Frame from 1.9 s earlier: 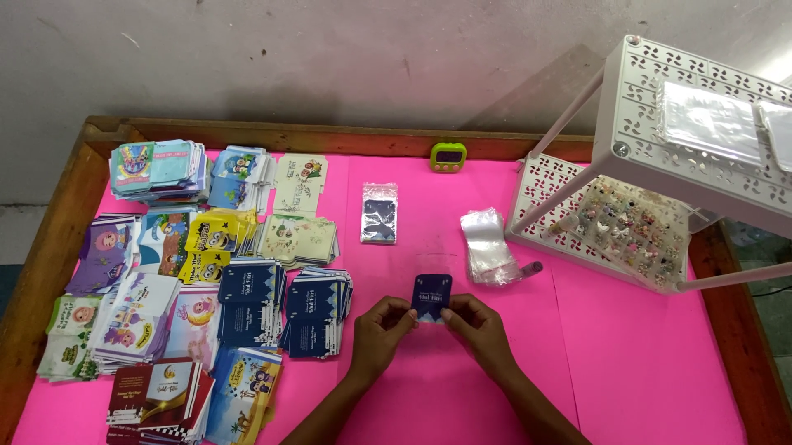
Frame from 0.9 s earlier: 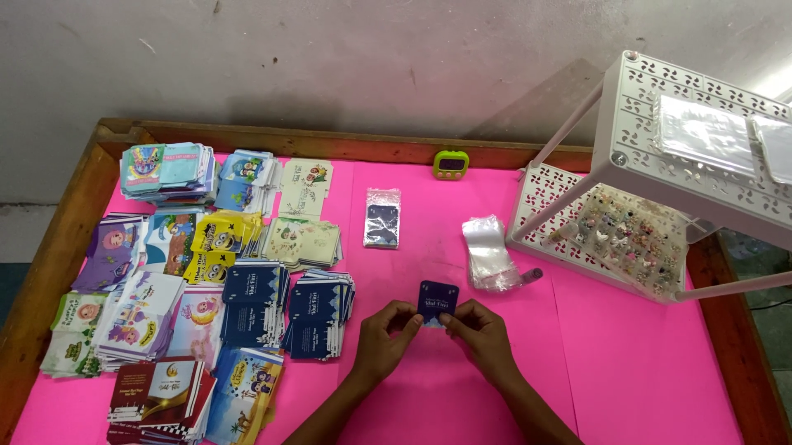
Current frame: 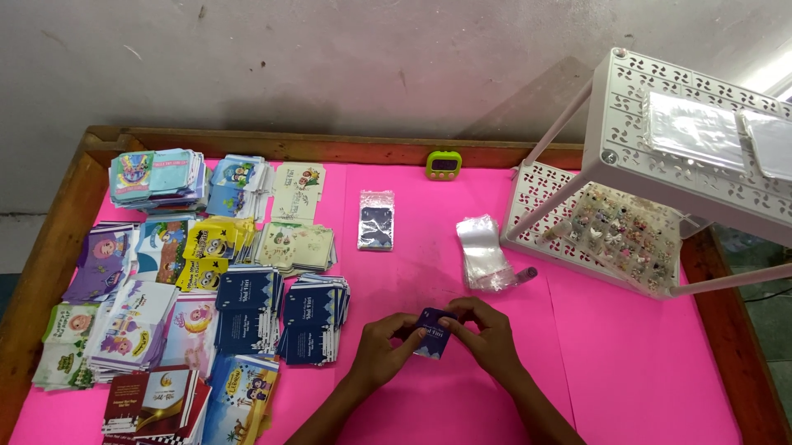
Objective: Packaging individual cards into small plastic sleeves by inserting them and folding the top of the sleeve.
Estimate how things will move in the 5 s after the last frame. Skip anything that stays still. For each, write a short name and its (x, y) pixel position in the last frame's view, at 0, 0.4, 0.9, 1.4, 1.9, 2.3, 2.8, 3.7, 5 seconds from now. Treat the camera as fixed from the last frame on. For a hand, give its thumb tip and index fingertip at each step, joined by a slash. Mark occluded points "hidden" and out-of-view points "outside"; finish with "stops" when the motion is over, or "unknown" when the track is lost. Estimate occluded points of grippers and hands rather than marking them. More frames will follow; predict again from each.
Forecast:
navy card in clear plastic sleeve: (433, 334) (436, 328) (433, 311) (428, 311) (432, 304) (434, 308) (416, 294) (375, 227) (374, 227)
left hand: (423, 332)/(425, 322) (425, 333)/(424, 318) (423, 331)/(419, 313) (424, 330)/(410, 303) (421, 327)/(412, 321) (430, 331)/(422, 319) (397, 308)/(396, 307) (389, 305)/(387, 294) (388, 304)/(387, 293)
right hand: (444, 322)/(446, 312) (450, 315)/(452, 308) (455, 310)/(461, 307) (451, 313)/(458, 309) (431, 330)/(459, 289) (452, 312)/(477, 286) (427, 318)/(433, 300) (382, 239)/(392, 241) (393, 239)/(392, 246)

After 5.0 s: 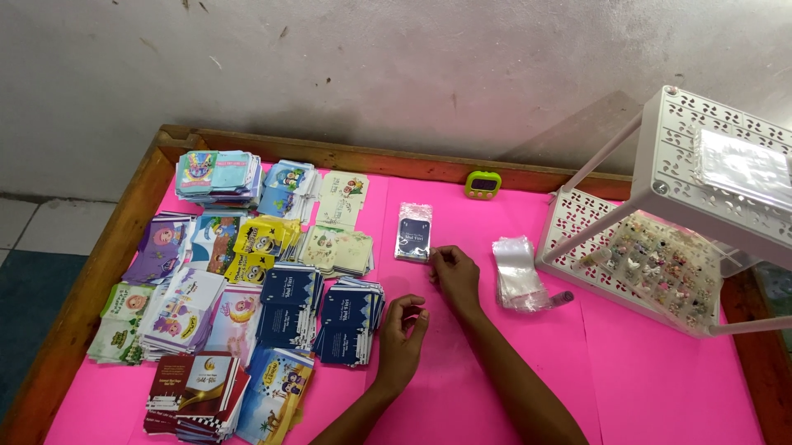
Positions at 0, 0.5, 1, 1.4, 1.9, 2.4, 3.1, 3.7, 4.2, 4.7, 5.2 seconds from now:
unfolded navy card with white back: (344, 325) (344, 325) (347, 317) (345, 315) (389, 302) (451, 376) (450, 355) (448, 337) stops
small purple glue stick: (561, 299) (561, 299) (561, 299) (561, 299) (561, 299) (561, 299) (496, 350) (485, 367) (491, 355) (488, 349) (478, 337)
left hand: (424, 313)/(423, 302) (386, 299)/(361, 290) (374, 310)/(355, 303) (364, 307)/(356, 312) (395, 303)/(388, 303) (445, 329)/(433, 301) (439, 367)/(461, 344) (447, 361)/(465, 336) (445, 363)/(466, 337) (450, 358)/(461, 341) (448, 358)/(460, 340)
right hand: (432, 251)/(430, 258) (461, 332)/(462, 329) (466, 343)/(465, 341) (466, 344)/(465, 342) (471, 343)/(468, 341) (554, 297)/(583, 285) (490, 353)/(487, 340) (475, 365)/(478, 354) (480, 355)/(484, 346) (478, 348)/(480, 340) (467, 338)/(469, 330)

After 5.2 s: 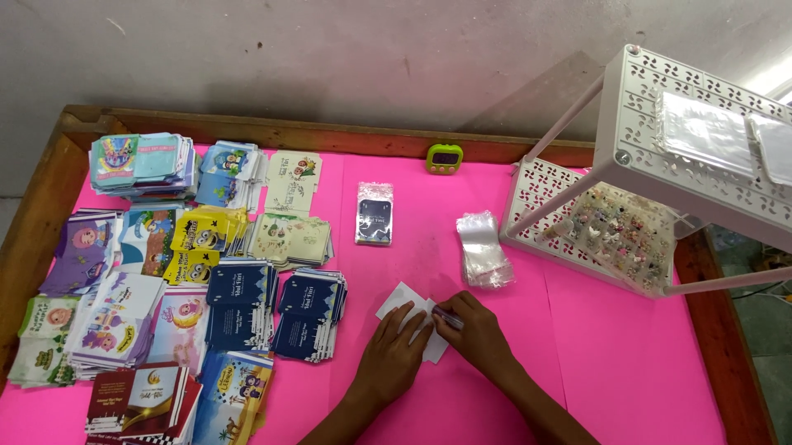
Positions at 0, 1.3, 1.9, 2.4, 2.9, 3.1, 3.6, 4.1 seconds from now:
small purple glue stick: (448, 318) (455, 350) (440, 310) (441, 310) (444, 370) (466, 339) (458, 326) (449, 313)
right hand: (436, 319)/(439, 311) (446, 350)/(447, 339) (429, 308)/(431, 301) (429, 312)/(431, 302) (431, 368)/(432, 359) (453, 338)/(455, 328) (446, 327)/(449, 317) (437, 314)/(439, 304)

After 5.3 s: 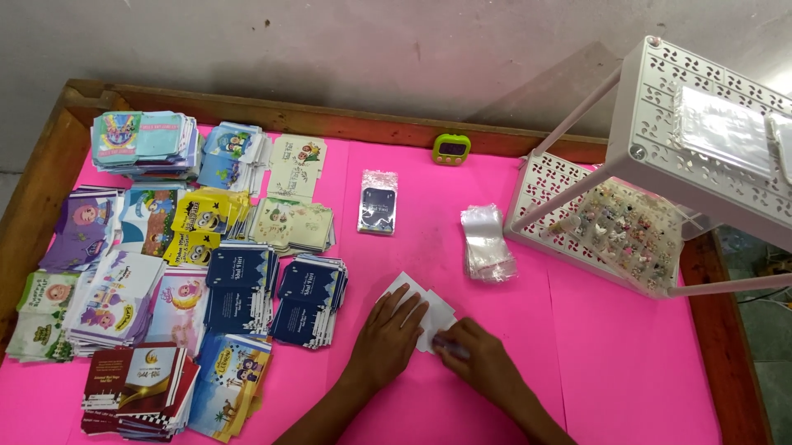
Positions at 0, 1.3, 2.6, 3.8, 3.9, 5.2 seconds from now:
small purple glue stick: (450, 347) (454, 342) (440, 362) (452, 309) (461, 324) (437, 299)
right hand: (437, 350)/(437, 338) (446, 339)/(447, 333) (429, 363)/(428, 351) (438, 311)/(442, 301) (448, 325)/(453, 314) (424, 300)/(429, 294)

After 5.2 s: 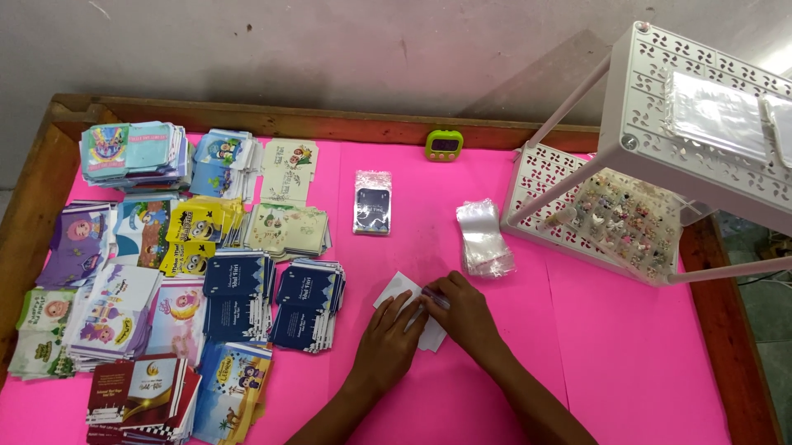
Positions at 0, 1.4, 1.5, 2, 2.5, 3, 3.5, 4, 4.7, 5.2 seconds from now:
small purple glue stick: (437, 298) (450, 312) (442, 303) (458, 321) (458, 327) (456, 314) (444, 301) (442, 300) (462, 327) (453, 315)
right hand: (423, 300)/(428, 293) (438, 313)/(443, 305) (429, 305)/(435, 295) (447, 324)/(454, 314) (446, 326)/(451, 319) (444, 316)/(449, 309) (433, 304)/(436, 297) (432, 303)/(433, 295) (448, 329)/(452, 320) (438, 318)/(445, 311)

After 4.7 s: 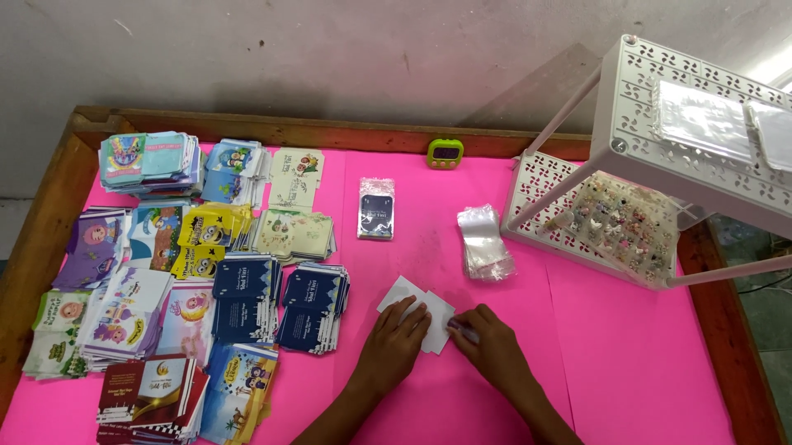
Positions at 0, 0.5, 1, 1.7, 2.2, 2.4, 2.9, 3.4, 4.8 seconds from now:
small purple glue stick: (464, 330) (455, 318) (444, 304) (464, 330) (494, 301) (518, 286) stops
left hand: (414, 330)/(429, 315) (413, 331)/(429, 316) (415, 333)/(429, 315) (416, 331)/(429, 315) (423, 340)/(433, 314) (428, 344)/(434, 313) (434, 330)/(424, 302) (423, 317)/(415, 285) (425, 325)/(416, 309)
right hand: (450, 332)/(454, 323) (440, 321)/(447, 314) (433, 307)/(441, 299) (451, 330)/(460, 325) (481, 303)/(478, 286) (507, 290)/(515, 272) (511, 288)/(558, 270) (435, 300)/(434, 274) (416, 296)/(429, 312)

